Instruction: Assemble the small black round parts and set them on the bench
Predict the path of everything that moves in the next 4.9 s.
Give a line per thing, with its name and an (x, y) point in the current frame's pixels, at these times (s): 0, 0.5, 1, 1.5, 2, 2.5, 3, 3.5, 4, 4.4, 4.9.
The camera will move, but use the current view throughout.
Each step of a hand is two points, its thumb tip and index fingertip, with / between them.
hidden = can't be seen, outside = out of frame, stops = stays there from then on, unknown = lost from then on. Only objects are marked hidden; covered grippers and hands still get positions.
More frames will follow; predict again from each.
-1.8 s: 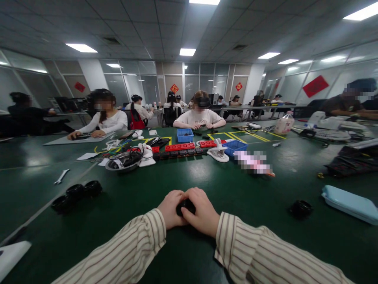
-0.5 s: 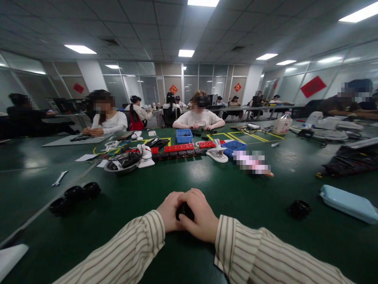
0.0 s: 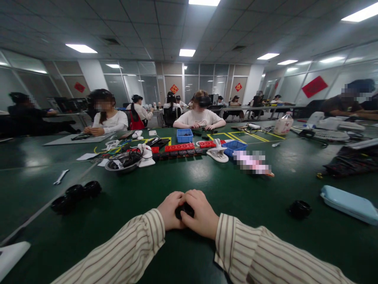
left hand: (186, 223)/(189, 207) (191, 227)/(190, 196) (186, 222)/(190, 210) (189, 224)/(192, 203) (187, 222)/(192, 207) (192, 232)/(192, 201) (186, 223)/(188, 209) (191, 229)/(192, 200) (185, 224)/(191, 209) (191, 230)/(191, 199) (187, 224)/(191, 205)
right hand: (185, 213)/(182, 208) (178, 212)/(181, 202) (185, 215)/(181, 214) (178, 212)/(182, 203) (186, 217)/(180, 214) (181, 212)/(181, 201) (186, 214)/(181, 212) (182, 210)/(182, 200) (188, 223)/(179, 220) (179, 212)/(183, 202) (186, 218)/(179, 211)

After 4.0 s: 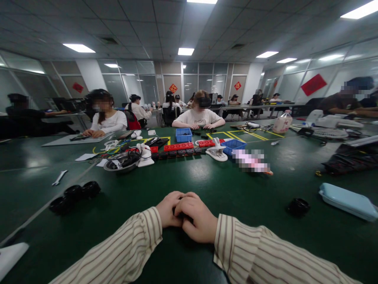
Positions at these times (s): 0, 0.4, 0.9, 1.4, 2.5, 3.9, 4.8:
left hand: (184, 224)/(190, 209) (190, 230)/(190, 198) (186, 223)/(190, 205) (186, 223)/(188, 204) (185, 224)/(190, 209) (188, 226)/(191, 203) (186, 222)/(188, 205)
right hand: (187, 222)/(177, 219) (178, 211)/(182, 202) (185, 217)/(177, 210) (183, 212)/(181, 207) (188, 220)/(178, 216) (180, 211)/(182, 207) (183, 213)/(181, 209)

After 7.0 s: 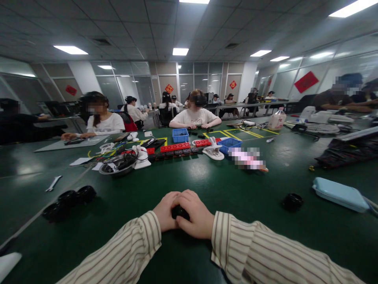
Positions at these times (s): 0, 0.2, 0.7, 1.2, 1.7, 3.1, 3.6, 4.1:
right hand: (180, 218)/(175, 212) (174, 213)/(177, 204) (182, 213)/(177, 210) (176, 210)/(178, 202) (181, 217)/(174, 213) (178, 209)/(179, 201) (177, 207)/(178, 199) (182, 208)/(178, 205)

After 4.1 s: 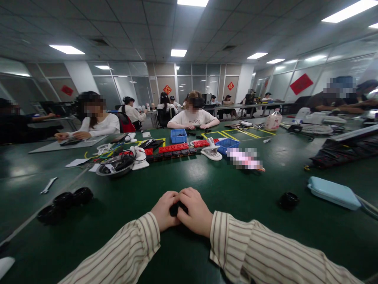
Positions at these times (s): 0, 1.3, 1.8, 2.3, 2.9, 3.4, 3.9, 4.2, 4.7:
black round threaded part: (178, 209) (178, 206) (178, 209) (178, 207) (180, 207) (178, 208) (166, 198) (130, 197) (75, 212)
thin black ring: hidden hidden hidden hidden hidden hidden (190, 187) (186, 193) (186, 197)
left hand: (181, 217)/(185, 204) (180, 216)/(184, 202) (181, 218)/(185, 202) (181, 217)/(183, 203) (185, 221)/(185, 200) (180, 218)/(184, 203) (168, 205)/(168, 194) (134, 202)/(130, 191) (86, 214)/(74, 207)
right hand: (180, 209)/(176, 205) (175, 207)/(178, 200) (180, 212)/(174, 206) (178, 209)/(177, 203) (172, 213)/(176, 202) (174, 211)/(174, 202) (184, 188)/(190, 187) (181, 196)/(186, 193) (180, 200)/(183, 190)

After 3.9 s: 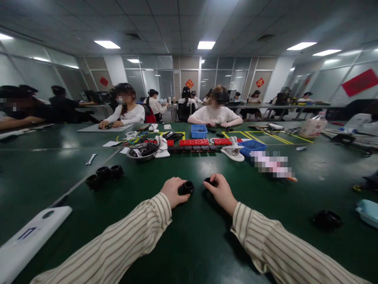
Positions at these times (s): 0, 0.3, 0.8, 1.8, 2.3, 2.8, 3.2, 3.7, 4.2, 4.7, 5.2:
black round threaded part: (186, 189) (154, 181) (112, 184) (108, 182) stops
thin black ring: (211, 182) (206, 187) (205, 191) (208, 191) (154, 181) (100, 171) (104, 175) (106, 178) (109, 176) (105, 174) hidden
left hand: (187, 195)/(188, 185) (157, 186)/(154, 176) (120, 187)/(111, 180) (207, 201)/(209, 190) (147, 182)/(150, 175) (110, 168)/(99, 164) (113, 175)/(103, 171) (117, 178)/(110, 175) (117, 175)/(106, 170) (117, 173)/(96, 166) (217, 235)/(216, 200)
right hand: (205, 182)/(211, 183) (200, 190)/(206, 188) (200, 193)/(203, 184) (208, 180)/(206, 176) (203, 185)/(201, 188) (203, 184)/(202, 190) (202, 186)/(202, 192) (201, 187)/(201, 193) (201, 188)/(201, 192) (201, 188)/(201, 192) (264, 168)/(258, 167)

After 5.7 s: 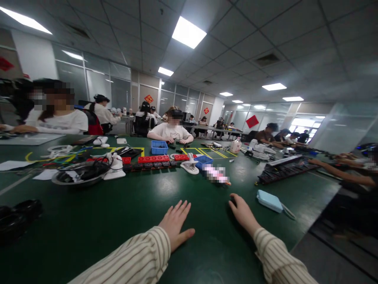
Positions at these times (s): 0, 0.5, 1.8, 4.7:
black round threaded part: (233, 201) (148, 202) (158, 211) (157, 212)
left hand: (196, 229)/(192, 204) (148, 211)/(150, 199) (157, 218)/(160, 209) (163, 217)/(159, 211)
right hand: (229, 200)/(228, 195) (148, 205)/(145, 198) (155, 213)/(156, 205) unknown

